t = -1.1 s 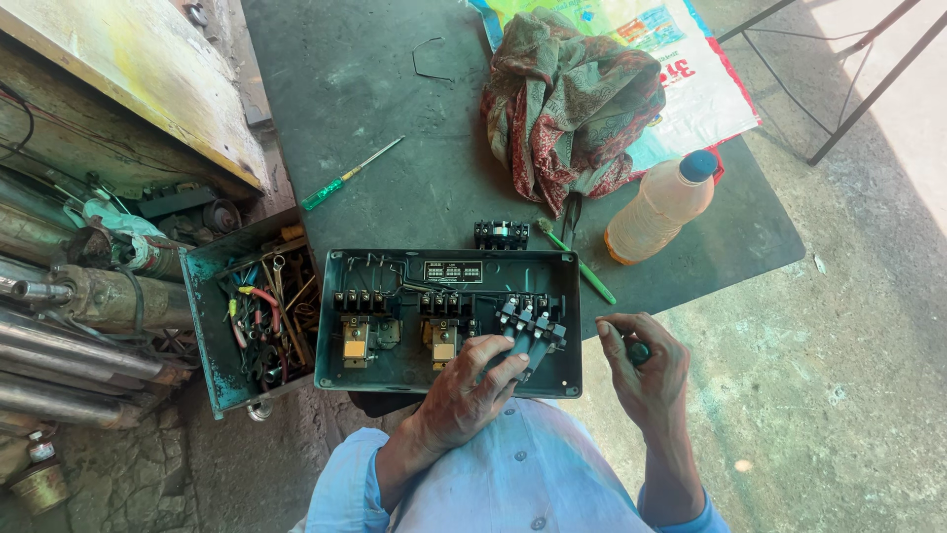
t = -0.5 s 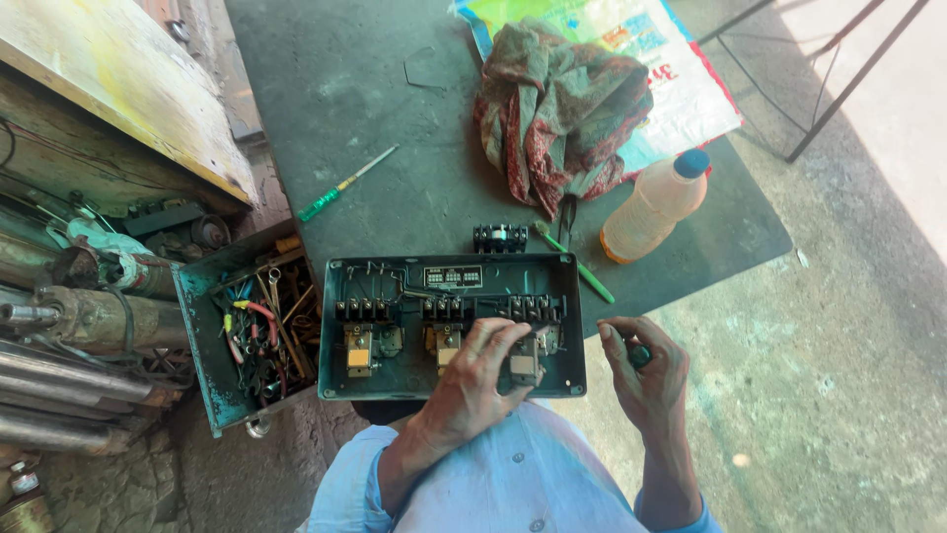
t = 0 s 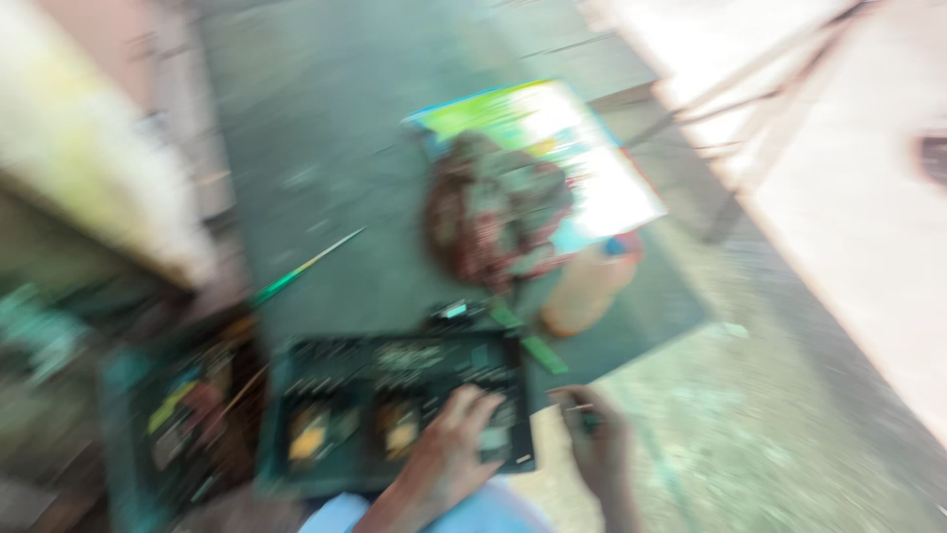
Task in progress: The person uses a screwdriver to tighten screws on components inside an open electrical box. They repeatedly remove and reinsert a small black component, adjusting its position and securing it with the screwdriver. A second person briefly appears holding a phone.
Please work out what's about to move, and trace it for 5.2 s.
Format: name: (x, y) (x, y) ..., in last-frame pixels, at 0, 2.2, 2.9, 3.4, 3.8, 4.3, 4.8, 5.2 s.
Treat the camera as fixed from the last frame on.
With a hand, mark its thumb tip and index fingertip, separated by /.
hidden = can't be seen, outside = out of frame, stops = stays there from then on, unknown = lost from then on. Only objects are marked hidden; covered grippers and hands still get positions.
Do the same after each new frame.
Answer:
green-handled screwdriver with a long brownish shaft: (587, 420) hidden (609, 436) (598, 436) (598, 436) (580, 421) (557, 407) (552, 404)
black contactor with a grey metal block: (485, 412) (489, 406) (489, 398) (488, 401) (486, 400) (488, 395) (486, 388) (484, 383)
open dark green electrical box: (397, 412) (397, 412) (397, 412) (397, 412) (397, 412) (397, 412) (401, 385) (397, 377)
left hand: (495, 461)/(495, 399) (490, 453)/(492, 391) (498, 448)/(493, 382) (496, 451)/(495, 386) (496, 452)/(485, 378) (494, 447)/(481, 395) (492, 441)/(475, 421) (487, 435)/(474, 420)

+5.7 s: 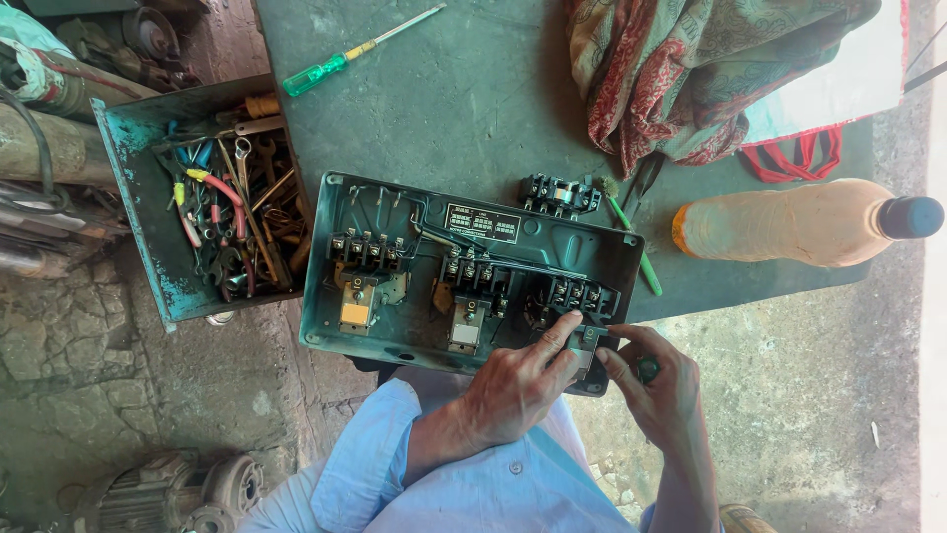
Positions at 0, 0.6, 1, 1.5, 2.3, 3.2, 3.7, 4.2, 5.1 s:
green-handled screwdriver with a long brownish shaft: (647, 370) (613, 380) (604, 382) (637, 398) (643, 400) (640, 397) (671, 396) (720, 434) (675, 419)
open dark green electrical box: (471, 283) (468, 285) (460, 291) (459, 283) (460, 295) (472, 300) stops
left hand: (564, 377)/(559, 360) (566, 384)/(551, 366) (551, 387)/(539, 355) (481, 356)/(473, 332) (532, 359)/(541, 316) (549, 365)/(557, 313) (564, 387)/(578, 320) (562, 386)/(578, 322) (561, 378)/(588, 332)
right hand: (599, 354)/(610, 331) (579, 386)/(594, 315) (577, 386)/(590, 317) (578, 376)/(594, 312) (577, 374)/(596, 310) (582, 375)/(598, 307) (628, 387)/(649, 324) (871, 484)/(763, 413) (734, 421)/(664, 379)

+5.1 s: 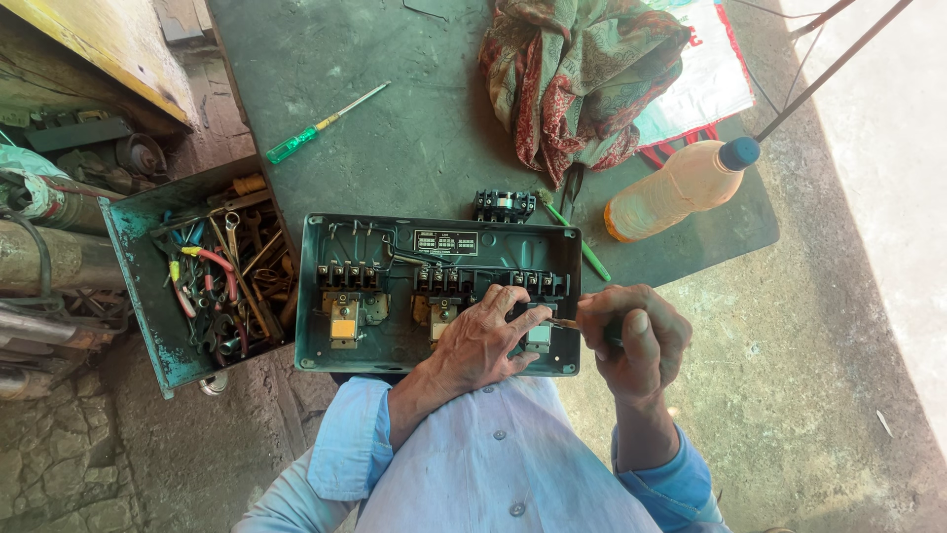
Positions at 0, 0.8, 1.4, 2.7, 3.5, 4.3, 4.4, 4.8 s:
green-handled screwdriver with a long brownish shaft: (604, 330) (591, 327) (598, 326) (595, 325) (581, 328) (576, 314) (575, 312) (583, 329)
right hand: (642, 314)/(593, 305) (580, 334)/(609, 284) (588, 327)/(624, 277) (602, 328)/(623, 282) (603, 347)/(613, 364) (601, 336)/(615, 351) (603, 320)/(611, 344) (618, 335)/(603, 369)

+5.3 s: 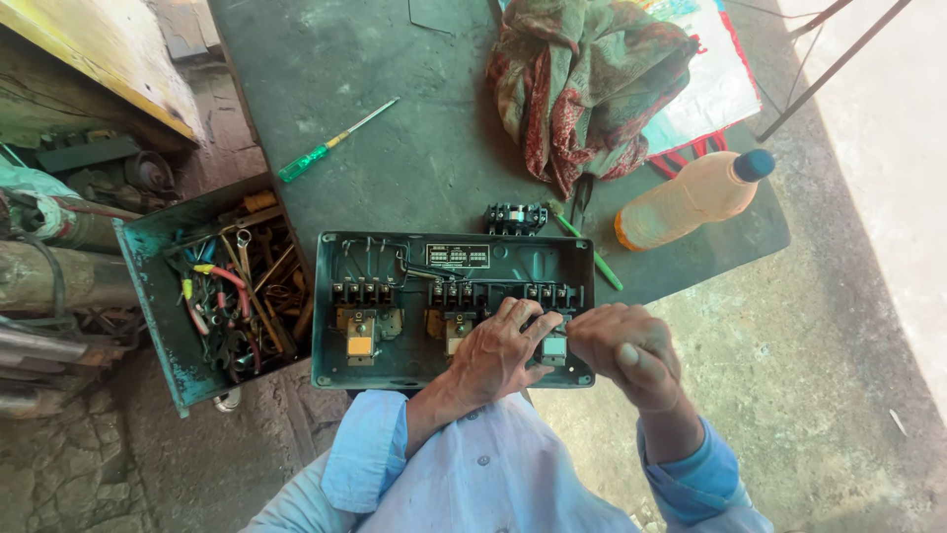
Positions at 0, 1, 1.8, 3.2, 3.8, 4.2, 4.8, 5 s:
green-handled screwdriver with a long brownish shaft: (592, 339) (600, 330) (611, 332) (607, 340) (608, 343) (613, 344) hidden hidden
black contactor with a grey metal block: (553, 321) (555, 315) (543, 317) (543, 317) (543, 317) (543, 317) (543, 310) (536, 303)
left hand: (543, 371)/(555, 316) (544, 370)/(557, 317) outside outside outside outside (529, 340)/(543, 319) (530, 331)/(536, 321)
right hand: (621, 353)/(625, 371) (645, 330)/(625, 366) (660, 321)/(634, 358) (658, 328)/(634, 364) (657, 341)/(631, 373) (656, 345)/(628, 375) (601, 353)/(597, 377) (592, 352)/(598, 370)

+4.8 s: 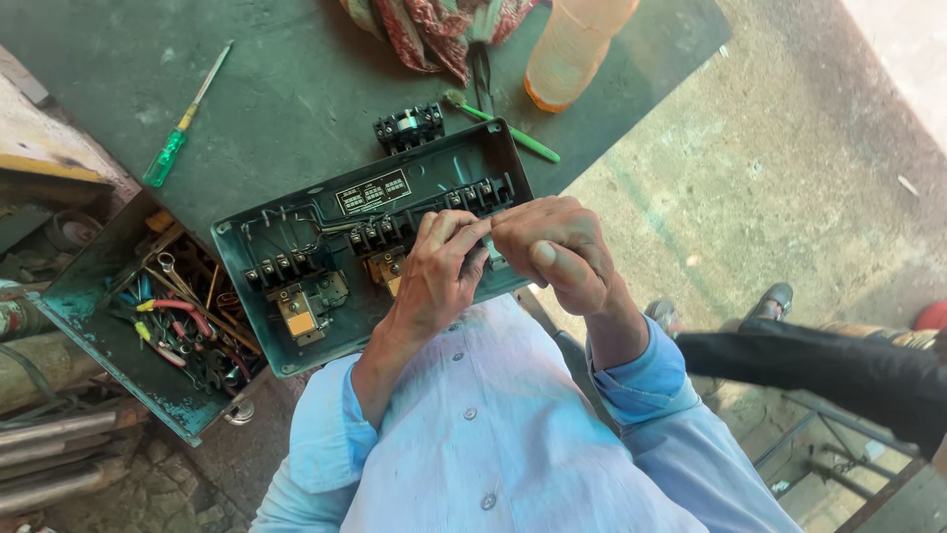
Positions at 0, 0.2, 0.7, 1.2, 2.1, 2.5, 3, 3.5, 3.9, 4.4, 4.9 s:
green-handled screwdriver with a long brownish shaft: hidden hidden hidden hidden (478, 261) (509, 254) (638, 268) (549, 231) (507, 221) hidden hidden
black contactor with a grey metal block: (485, 215) (478, 209) (476, 205) (478, 201) (467, 199) (468, 195) (474, 209) (463, 204) (471, 205) (454, 194) (459, 199)
left hand: (483, 251)/(489, 224) (484, 242)/(486, 229) (477, 237)/(481, 224) (478, 239)/(480, 222) (475, 250)/(473, 222) (477, 247)/(472, 224) (477, 227)/(479, 214) (461, 220)/(468, 209) (467, 227)/(474, 212) (466, 225)/(470, 211) (460, 232)/(469, 214)
right hand: (537, 248)/(550, 271) (527, 249)/(549, 262) (508, 241)/(535, 260) (500, 235)/(529, 251) (451, 261)/(483, 267) (485, 256)/(500, 263) (771, 265)/(683, 289) (620, 238)/(550, 232) (523, 205)/(469, 217) (500, 206)/(455, 228) (475, 221)/(445, 247)

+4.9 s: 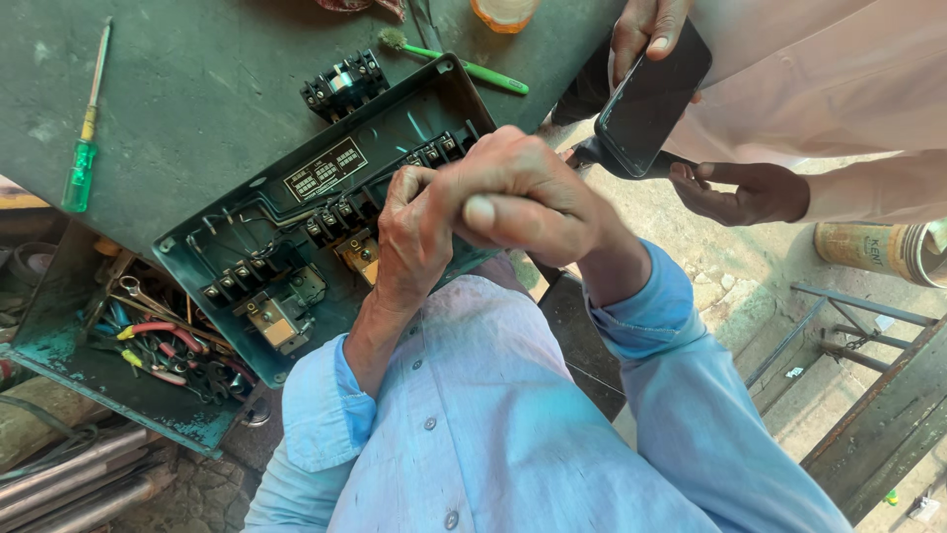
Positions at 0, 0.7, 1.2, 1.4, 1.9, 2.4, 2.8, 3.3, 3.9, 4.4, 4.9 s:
green-handled screwdriver with a long brownish shaft: hidden hidden hidden hidden hidden hidden (604, 246) (584, 240) (594, 244) (624, 246) (553, 208)
black contactor with a grey metal block: (444, 160) (446, 162) (447, 164) (454, 155) (460, 154) (466, 153) (469, 159) (469, 159) (469, 159) (469, 159) (466, 178)
open dark green electrical box: (343, 218) (343, 218) (343, 218) (343, 218) (343, 218) (343, 218) (370, 204) (355, 205) (355, 204) (356, 207) (353, 217)
left hand: (454, 203)/(460, 180) (456, 205)/(458, 183) (456, 201)/(459, 192) (460, 198)/(461, 186) (476, 186)/(460, 150) (492, 196)/(489, 175) (491, 264)/(485, 233) (493, 268)/(478, 238) (495, 265)/(475, 238) (489, 259)/(472, 230) (457, 230)/(470, 187)
right hand: (475, 211)/(442, 245) (489, 194)/(450, 220) (487, 188)/(455, 228) (504, 181)/(466, 225) (504, 177)/(457, 224) (582, 281)/(531, 299) (688, 218)/(619, 252) (665, 212)/(605, 241) (698, 216)/(629, 249) (760, 232)/(662, 257) (651, 207)/(567, 235)

